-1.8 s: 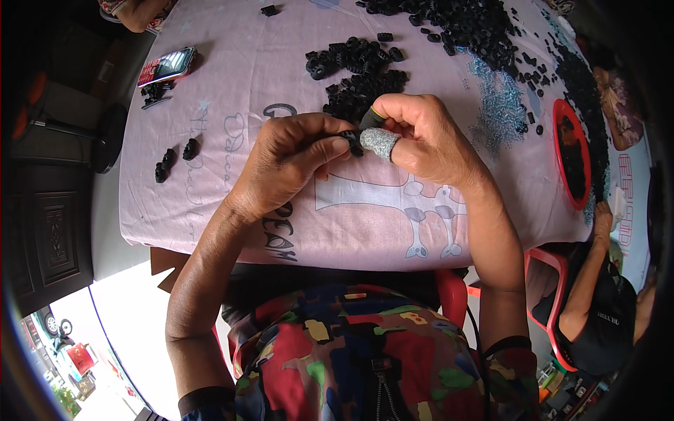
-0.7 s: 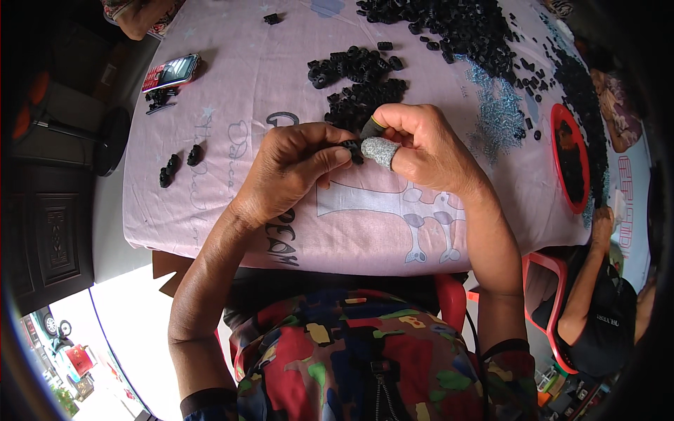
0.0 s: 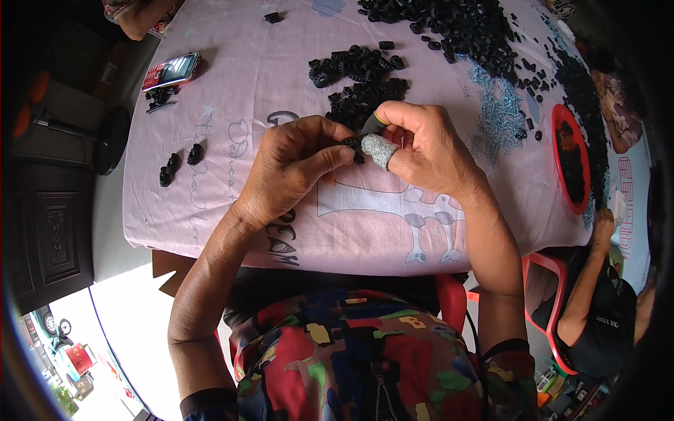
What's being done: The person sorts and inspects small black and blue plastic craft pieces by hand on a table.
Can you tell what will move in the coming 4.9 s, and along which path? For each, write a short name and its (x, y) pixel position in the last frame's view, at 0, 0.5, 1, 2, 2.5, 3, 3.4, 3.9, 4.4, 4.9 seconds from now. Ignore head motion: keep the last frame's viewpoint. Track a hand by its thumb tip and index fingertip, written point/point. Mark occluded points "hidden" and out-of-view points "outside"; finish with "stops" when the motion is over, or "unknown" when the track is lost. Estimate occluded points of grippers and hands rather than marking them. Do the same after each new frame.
small black plastic piece: (353, 144) (353, 144) (351, 147) (350, 147) (351, 141) (351, 134) (352, 129) (354, 130) (355, 126) (348, 126)
left hand: (352, 154)/(353, 141) (349, 153)/(353, 139) (348, 155)/(352, 144) (348, 154)/(350, 147) (347, 148)/(349, 139) (345, 140)/(348, 133) stops
right hand: (384, 145)/(384, 139) (377, 149)/(383, 139) (382, 152)/(383, 144) (379, 155)/(382, 144) (372, 146)/(378, 137) (371, 141)/(371, 127) (361, 151)/(366, 124) (360, 148)/(364, 123) (364, 146)/(362, 116) (371, 132)/(359, 115)

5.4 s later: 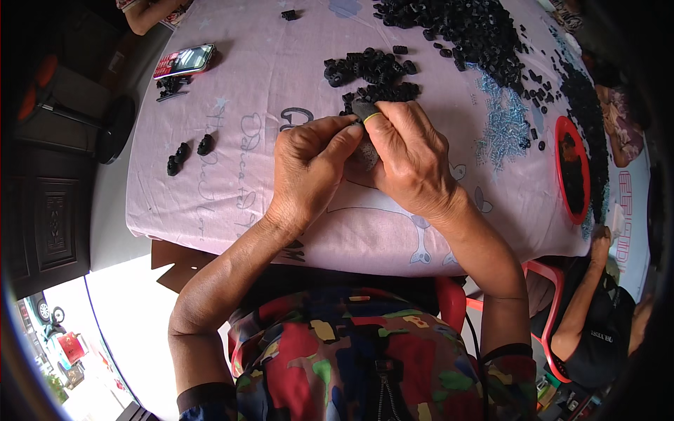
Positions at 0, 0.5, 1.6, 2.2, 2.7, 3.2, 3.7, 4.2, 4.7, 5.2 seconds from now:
small black plastic piece: (360, 123) (362, 116) (368, 130) (365, 131) (366, 129) (368, 132) (359, 134) (225, 130) (208, 142) (192, 155)
left hand: (356, 131)/(359, 125) (356, 123)/(362, 120) (361, 137)/(368, 142) (358, 138)/(365, 138) (359, 136)/(366, 137) (366, 125)/(367, 134) (349, 132)/(354, 142) (218, 136)/(210, 133) (253, 129)/(244, 119) (349, 153)/(356, 126)
right hand: (379, 128)/(370, 112) (371, 138)/(371, 106) (386, 140)/(382, 118) (392, 136)/(383, 120) (392, 135)/(382, 121) (395, 137)/(384, 118) (380, 141)/(374, 122) (427, 112)/(430, 111) (481, 113)/(485, 109) (439, 108)/(440, 92)

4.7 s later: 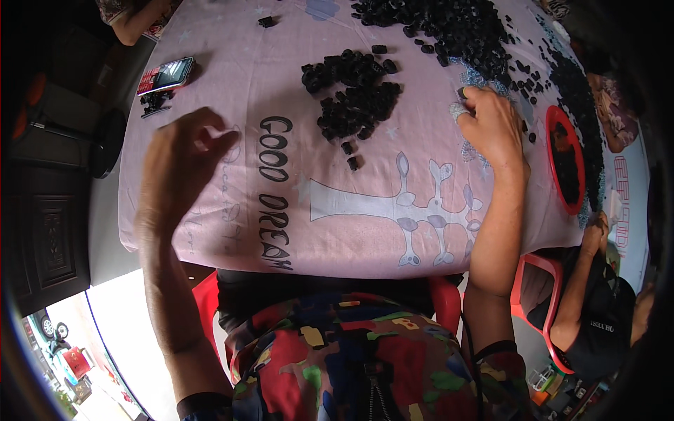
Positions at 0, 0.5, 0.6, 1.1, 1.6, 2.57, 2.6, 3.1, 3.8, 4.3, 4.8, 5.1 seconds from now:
small black plastic piece: (190, 158) (174, 172) stops
left hand: (233, 141)/(225, 132) (330, 159)/(335, 131) (332, 161)/(339, 132) (333, 159)/(336, 141) (333, 159)/(342, 139) (326, 149)/(339, 128) (327, 151)/(341, 131) (311, 133)/(319, 111) (332, 142)/(343, 117) (321, 134)/(334, 112) (317, 132)/(326, 109) (318, 111)/(326, 88)
right hand: (466, 108)/(470, 104) (422, 107)/(422, 89) (417, 110)/(412, 94) (410, 117)/(404, 103) (423, 122)/(414, 108) (387, 126)/(378, 114) (388, 125)/(379, 112) (396, 128)/(381, 114) (400, 126)/(384, 107) (398, 126)/(380, 108) (399, 129)/(384, 113) (398, 131)/(383, 116)

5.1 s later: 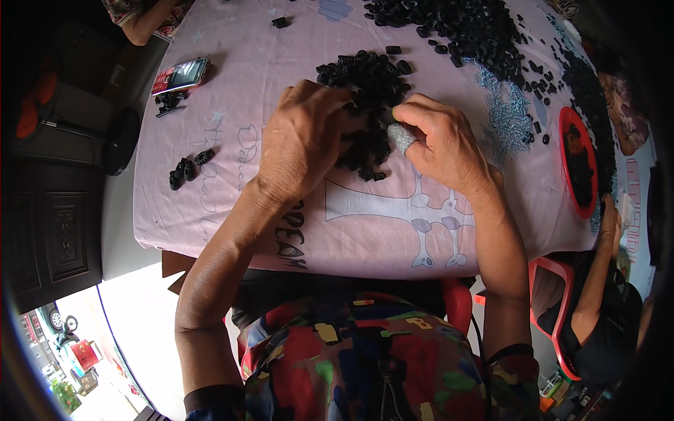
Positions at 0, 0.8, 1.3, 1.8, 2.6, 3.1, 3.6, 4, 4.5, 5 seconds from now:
small black plastic piece: hidden hidden (349, 118) (349, 136) (359, 144) (361, 151) (347, 133) (360, 139) (362, 141) (342, 138)
small bluish spring: hidden hidden (381, 117) (375, 125) (371, 138) (372, 142) (373, 139) (370, 141) (364, 141) hidden
left hand: (334, 111)/(342, 88) (344, 117)/(351, 95) (345, 118)/(355, 115) (340, 127)/(358, 124) (357, 155)/(362, 135) (356, 163)/(363, 144) (350, 141)/(356, 131) (354, 139)/(359, 132) (345, 138)/(357, 131) (334, 140)/(341, 133)
right hand: (414, 132)/(399, 117) (409, 128)/(398, 111) (401, 126)/(397, 108) (399, 134)/(393, 114) (392, 143)/(385, 122) (392, 146)/(382, 128) (394, 143)/(387, 122) (390, 145)/(385, 127) (390, 147)/(389, 127) (406, 170)/(397, 161)

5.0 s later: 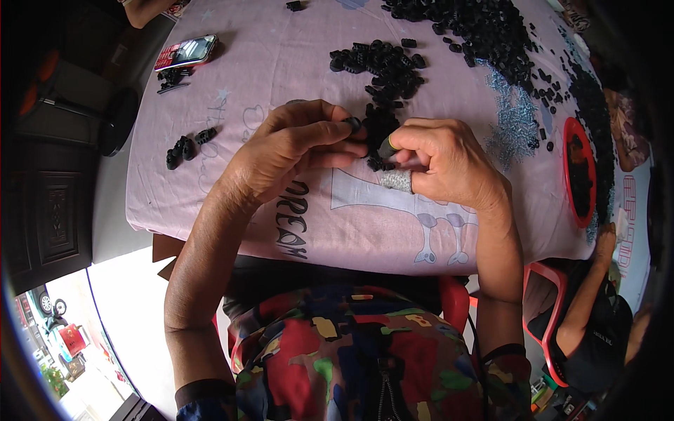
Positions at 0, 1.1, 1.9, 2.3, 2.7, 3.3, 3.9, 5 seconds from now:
small black plastic piece: (353, 125) (371, 130) (373, 129) (374, 130) stops
left hand: (345, 126)/(352, 120) (364, 132)/(372, 125) (366, 131)/(376, 121) (368, 133)/(376, 122) (369, 135)/(376, 125) (369, 136)/(375, 127) stops
right hand: (413, 164)/(406, 153) (404, 141)/(393, 118) (405, 128)/(395, 121) (406, 131)/(393, 122) (408, 135)/(395, 127) stops

